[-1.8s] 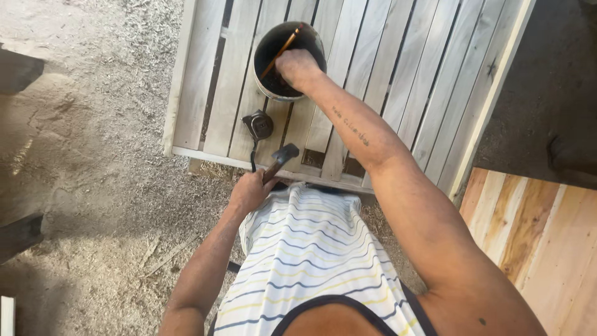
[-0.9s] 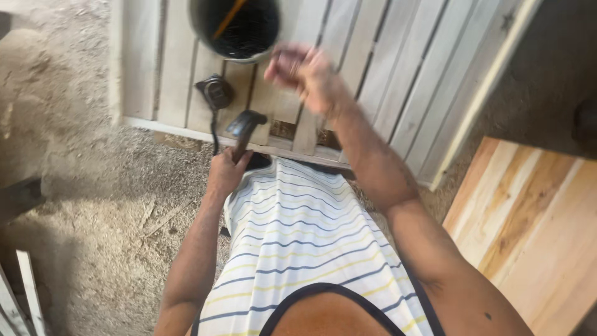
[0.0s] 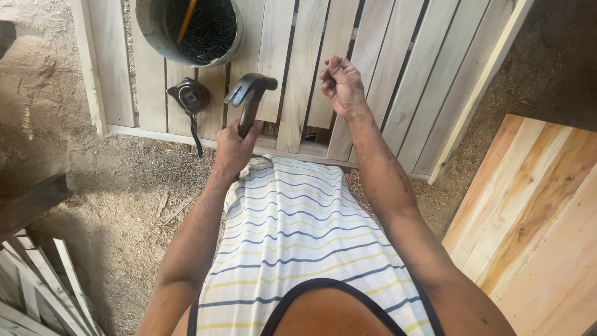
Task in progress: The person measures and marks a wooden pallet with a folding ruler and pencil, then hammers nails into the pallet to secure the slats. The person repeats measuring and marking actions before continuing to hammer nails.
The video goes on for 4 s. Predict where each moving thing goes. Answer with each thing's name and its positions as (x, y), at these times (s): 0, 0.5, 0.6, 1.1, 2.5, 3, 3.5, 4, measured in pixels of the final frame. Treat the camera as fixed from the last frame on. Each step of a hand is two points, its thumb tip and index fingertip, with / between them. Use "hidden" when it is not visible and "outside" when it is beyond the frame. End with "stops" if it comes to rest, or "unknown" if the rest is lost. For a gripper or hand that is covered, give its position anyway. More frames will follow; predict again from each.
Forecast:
claw hammer: (250, 103) (268, 58) (269, 51) (297, 38) (172, 160) (9, 143) outside outside
left hand: (259, 124)/(251, 138) (277, 84)/(267, 98) (278, 78)/(268, 92) (292, 60)/(278, 66) (180, 174)/(173, 162) (34, 157)/(23, 139) outside outside
right hand: (334, 58)/(329, 63) (319, 15)/(320, 15) (316, 17)/(318, 14) (321, 25)/(320, 27) (187, 153)/(193, 166) (21, 135)/(41, 139) outside outside

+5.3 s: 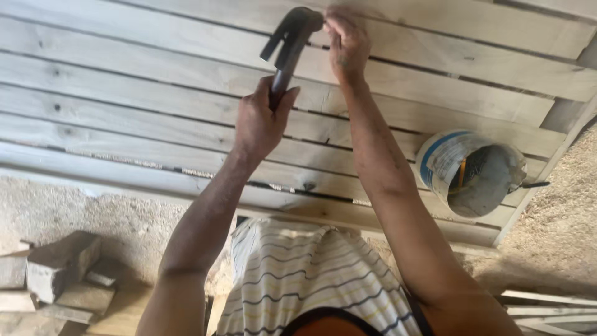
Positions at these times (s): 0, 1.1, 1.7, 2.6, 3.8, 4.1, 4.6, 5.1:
claw hammer: (290, 54) (180, 91) (67, 64) outside (140, 156) (146, 150) (146, 155) (140, 157)
left hand: (293, 91)/(282, 92) (187, 126)/(189, 120) (86, 98)/(91, 105) (103, 29)/(96, 38) (154, 171)/(145, 179) (159, 171)/(146, 178) (155, 173)/(149, 180) (149, 180)/(148, 186)
right hand: (334, 22)/(329, 19) (188, 111)/(183, 89) (132, 82)/(136, 83) outside (499, 169)/(502, 159) (481, 147)/(493, 134) (522, 157)/(516, 150) (457, 181)/(452, 183)

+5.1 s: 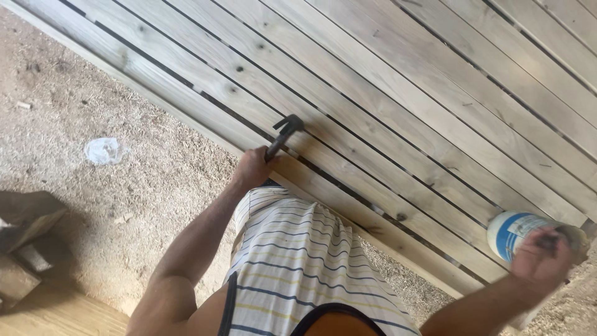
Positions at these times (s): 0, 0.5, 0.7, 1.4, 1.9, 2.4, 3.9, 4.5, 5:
claw hammer: (282, 136) (224, 108) (202, 76) outside outside outside outside outside outside
handful of small nails: (548, 243) (347, 123) (307, 80) (293, 11) outside hidden hidden hidden hidden
left hand: (279, 158)/(268, 163) (214, 132)/(209, 138) (199, 102)/(191, 110) (188, 17)/(177, 27) outside outside outside outside outside
right hand: (566, 236)/(561, 237) (355, 123)/(352, 123) (316, 75)/(314, 73) (297, 4)/(296, 7) outside outside outside outside outside

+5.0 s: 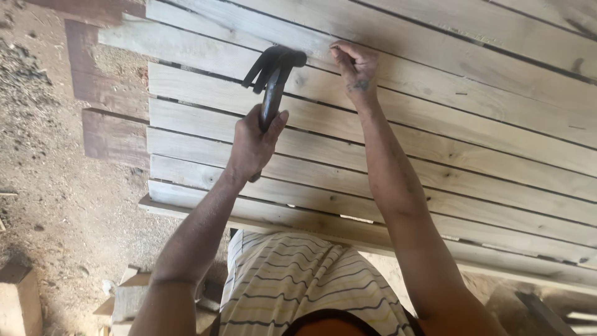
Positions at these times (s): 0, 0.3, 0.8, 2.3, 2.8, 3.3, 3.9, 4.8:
claw hammer: (274, 85) (294, 63) (330, 62) (212, 109) (166, 100) (142, 74) (162, 25) (237, 190)
left hand: (287, 112)/(278, 124) (295, 98)/(284, 102) (304, 98)/(291, 95) (207, 145)/(207, 143) (173, 122)/(179, 128) (138, 96)/(143, 103) (144, 57)/(137, 59) (247, 223)/(243, 209)
right hand: (335, 48)/(333, 45) (332, 46)/(331, 42) (329, 54)/(327, 56) (205, 115)/(206, 129) (192, 124)/(192, 125) outside outside (339, 211)/(334, 208)

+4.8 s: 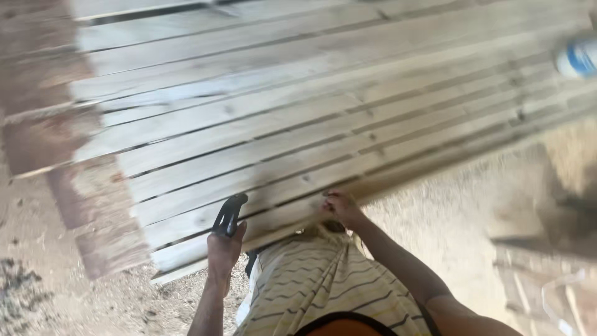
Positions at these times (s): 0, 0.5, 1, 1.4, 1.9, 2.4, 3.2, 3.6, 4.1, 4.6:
claw hammer: (229, 216) (399, 195) (475, 161) (512, 121) (505, 119) (505, 119) (505, 119) (505, 119) (505, 119) hidden
left hand: (246, 222)/(238, 217) (421, 214)/(408, 212) (492, 170)/(481, 162) (535, 124)/(528, 111) (582, 107)/(576, 104) outside outside outside outside outside
right hand: (325, 194)/(322, 196) (454, 236)/(446, 231) (557, 203)/(557, 198) outside outside outside outside outside outside outside

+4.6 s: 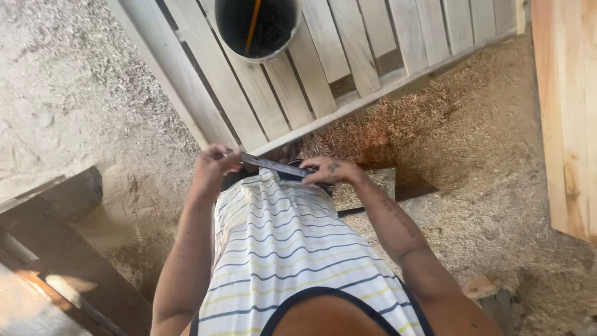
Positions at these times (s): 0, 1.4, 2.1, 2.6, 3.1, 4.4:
black tape measure: (317, 176) (397, 115) (354, 138) (397, 125) (397, 137) (467, 49)
left hand: (235, 151)/(228, 153) (422, 128)/(395, 95) (373, 148)/(363, 118) (392, 100)/(377, 95) (312, 108)/(320, 118) (237, 154)/(249, 156)
right hand: (308, 187)/(300, 176) (402, 95)/(394, 101) (421, 72)/(416, 78) (393, 102)/(382, 111) (374, 132)/(379, 138) (440, 56)/(447, 55)

